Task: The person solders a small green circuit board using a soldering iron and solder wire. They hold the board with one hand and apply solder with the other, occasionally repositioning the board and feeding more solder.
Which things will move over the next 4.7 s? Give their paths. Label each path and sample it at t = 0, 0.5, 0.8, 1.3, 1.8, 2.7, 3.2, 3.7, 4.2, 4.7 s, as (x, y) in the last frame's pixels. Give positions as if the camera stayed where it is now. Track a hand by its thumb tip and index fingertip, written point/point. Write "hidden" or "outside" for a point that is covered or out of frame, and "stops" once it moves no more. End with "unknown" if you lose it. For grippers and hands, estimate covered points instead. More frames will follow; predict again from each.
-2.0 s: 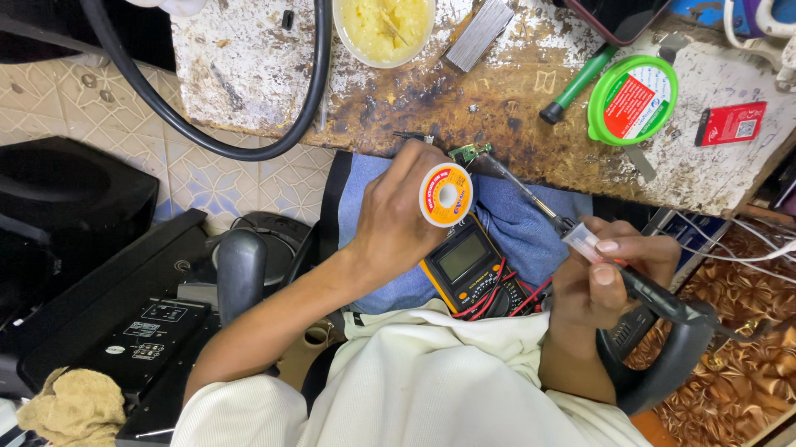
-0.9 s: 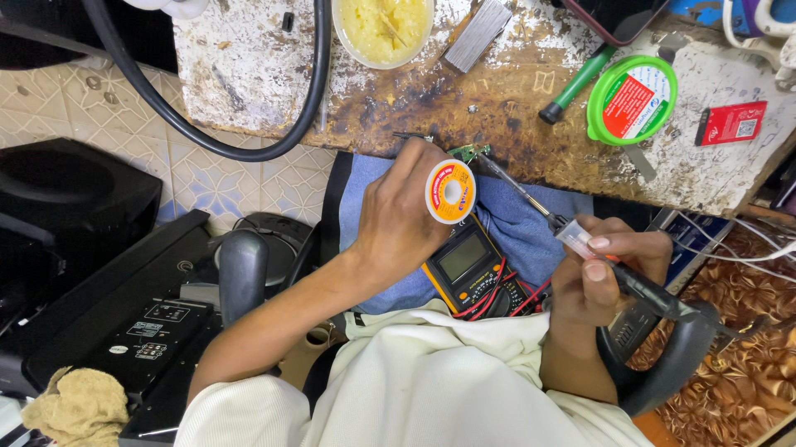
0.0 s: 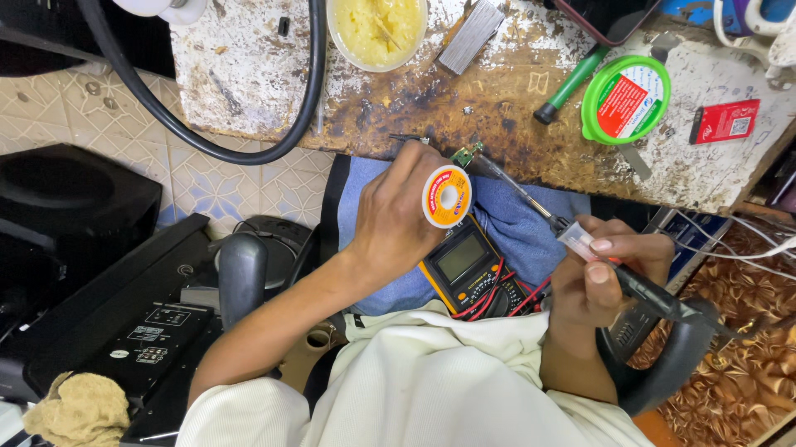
solder wire spool with orange label: (446, 196) (432, 200) (446, 195) (448, 193) (446, 193) (240, 115) (235, 91) stops
soldering iron: (578, 240) (583, 242) (580, 240) (581, 239) (581, 241) (598, 249) (603, 247) (596, 246) (578, 242) (573, 240)
left hand: (435, 196)/(445, 176) (458, 196)/(442, 178) (462, 180)/(450, 170) (459, 176)/(454, 162) (461, 177)/(453, 164) (296, 99)/(192, 57) (318, 136)/(214, 37) (471, 188)/(448, 164) (469, 178)/(454, 163) (468, 175)/(451, 164)
right hand: (601, 261)/(608, 250) (600, 262)/(613, 253) (600, 260)/(608, 248) (603, 256)/(613, 248) (602, 261)/(610, 250) (621, 268)/(626, 258) (629, 268)/(634, 258) (622, 263)/(626, 258) (601, 261)/(609, 253) (596, 258)/(601, 254)

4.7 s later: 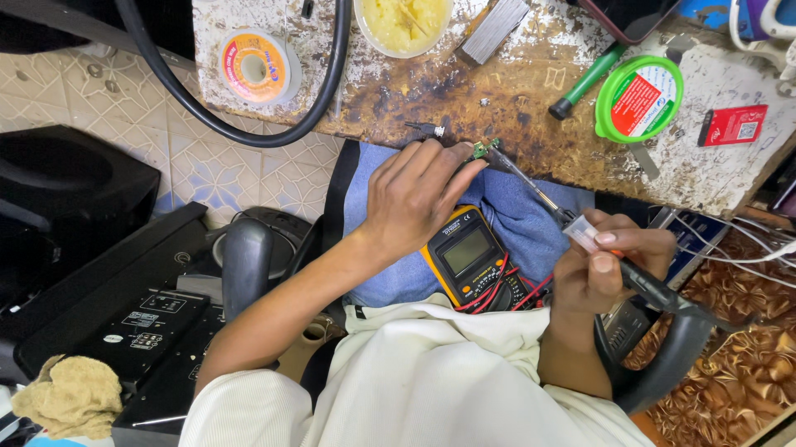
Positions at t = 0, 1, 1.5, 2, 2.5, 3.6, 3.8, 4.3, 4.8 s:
soldering iron: (583, 232) (589, 236) (584, 233) (584, 235) (594, 240) (596, 248) (586, 244) stops
right hand: (607, 250)/(610, 247) (609, 252)/(618, 249) (605, 249)/(614, 246) (609, 254)/(616, 249) (617, 257)/(625, 251) (620, 272)/(630, 261) (610, 266)/(621, 256) stops

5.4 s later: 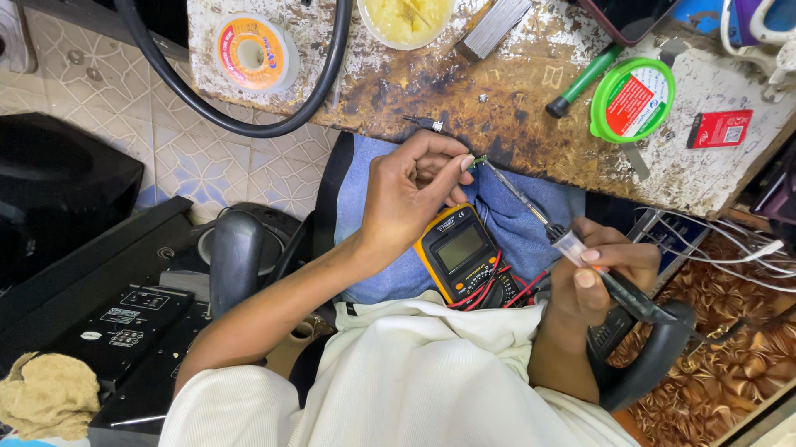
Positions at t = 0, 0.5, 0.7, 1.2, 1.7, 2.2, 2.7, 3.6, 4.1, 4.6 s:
small green circuit board: (476, 161) (476, 162) (479, 162) (486, 138) (491, 143) (490, 143) (491, 142) (493, 143) (501, 142) (502, 142)
soldering iron: (572, 247) (571, 248) (582, 252) (626, 274) (583, 248) (578, 244) (575, 245) (660, 328) (593, 261) (581, 246)
left hand: (467, 162)/(464, 159) (466, 162)/(465, 159) (469, 162)/(467, 159) (473, 143)/(469, 140) (474, 145)/(474, 137) (475, 148)/(475, 139) (478, 147)/(475, 138) (477, 144)/(477, 135) (486, 142)/(486, 135) (490, 142)/(489, 131)
right hand: (588, 270)/(601, 261) (587, 271)/(600, 264) (601, 277)/(616, 266) (649, 302)/(663, 292) (598, 272)/(614, 261) (591, 267)/(609, 258) (584, 269)/(600, 259) (681, 359)/(695, 351) (605, 288)/(621, 280) (587, 275)/(600, 262)

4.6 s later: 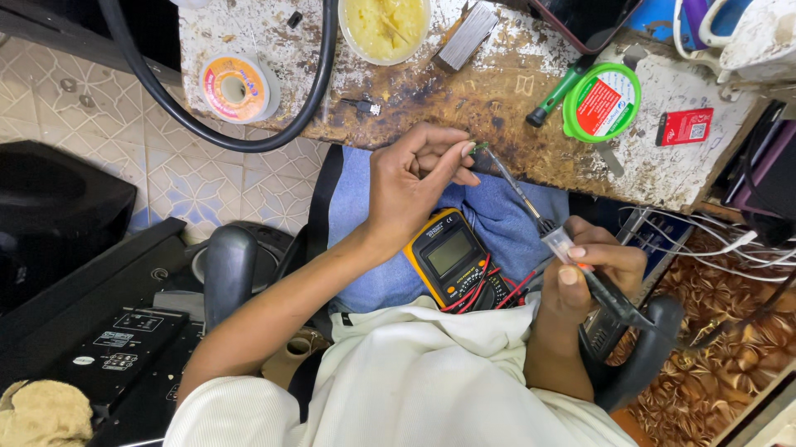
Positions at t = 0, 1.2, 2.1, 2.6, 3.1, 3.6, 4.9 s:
soldering iron: (560, 243) (667, 346) (556, 252) (552, 244) stops
left hand: (467, 148)/(466, 138) (458, 158)/(456, 151) (460, 150)/(460, 143) (461, 148)/(459, 144) (461, 150)/(458, 144) (459, 147)/(461, 137) (456, 146)/(457, 136)
right hand: (566, 270)/(579, 258) (684, 381)/(695, 364) (566, 276)/(583, 269) (564, 267)/(578, 261) (563, 268)/(578, 260) (554, 274)/(566, 260) (555, 274)/(567, 258)

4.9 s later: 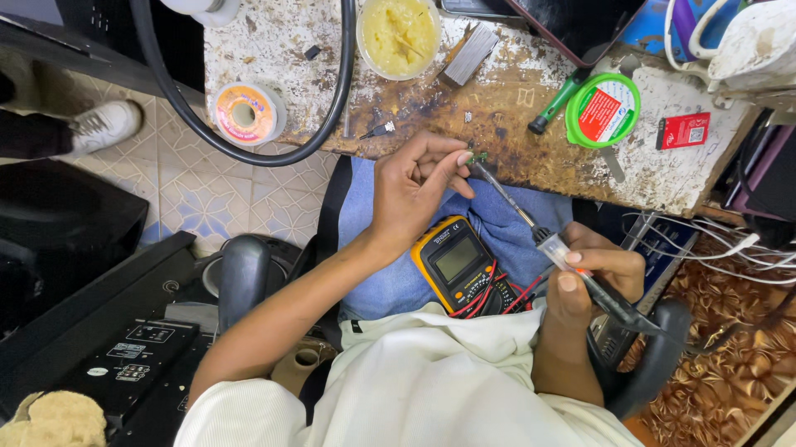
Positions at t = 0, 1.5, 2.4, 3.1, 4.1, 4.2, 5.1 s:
small green circuit board: (478, 158) (481, 165) (484, 164) (484, 164) (490, 171) (493, 169) (491, 163)
soldering iron: (556, 250) (667, 323) (566, 256) (559, 251) (644, 327) (633, 313) (579, 261)
left hand: (463, 154)/(464, 145) (463, 166)/(464, 158) (470, 163)/(471, 158) stops
right hand: (563, 276)/(573, 261) (689, 353)/(700, 342) (582, 277)/(596, 270) (570, 272)/(586, 267) (678, 352)/(682, 344) (668, 347)/(674, 332) (597, 281)/(610, 277)

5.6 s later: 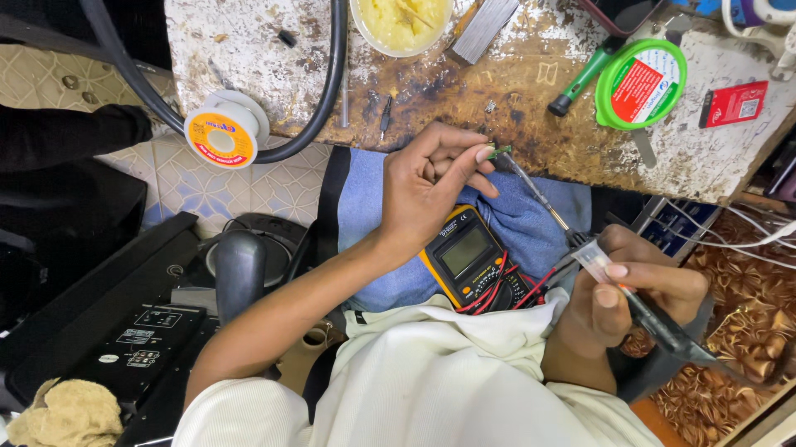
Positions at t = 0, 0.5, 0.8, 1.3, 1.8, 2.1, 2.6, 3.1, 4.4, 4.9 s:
right hand: (615, 288)/(632, 278) (612, 288)/(629, 281) (611, 285)/(626, 278) (612, 285)/(626, 279) (614, 284)/(630, 281) (625, 291)/(645, 287) (613, 270)/(629, 266) (612, 274)/(629, 272) (607, 274)/(629, 264) (606, 269)/(625, 263)

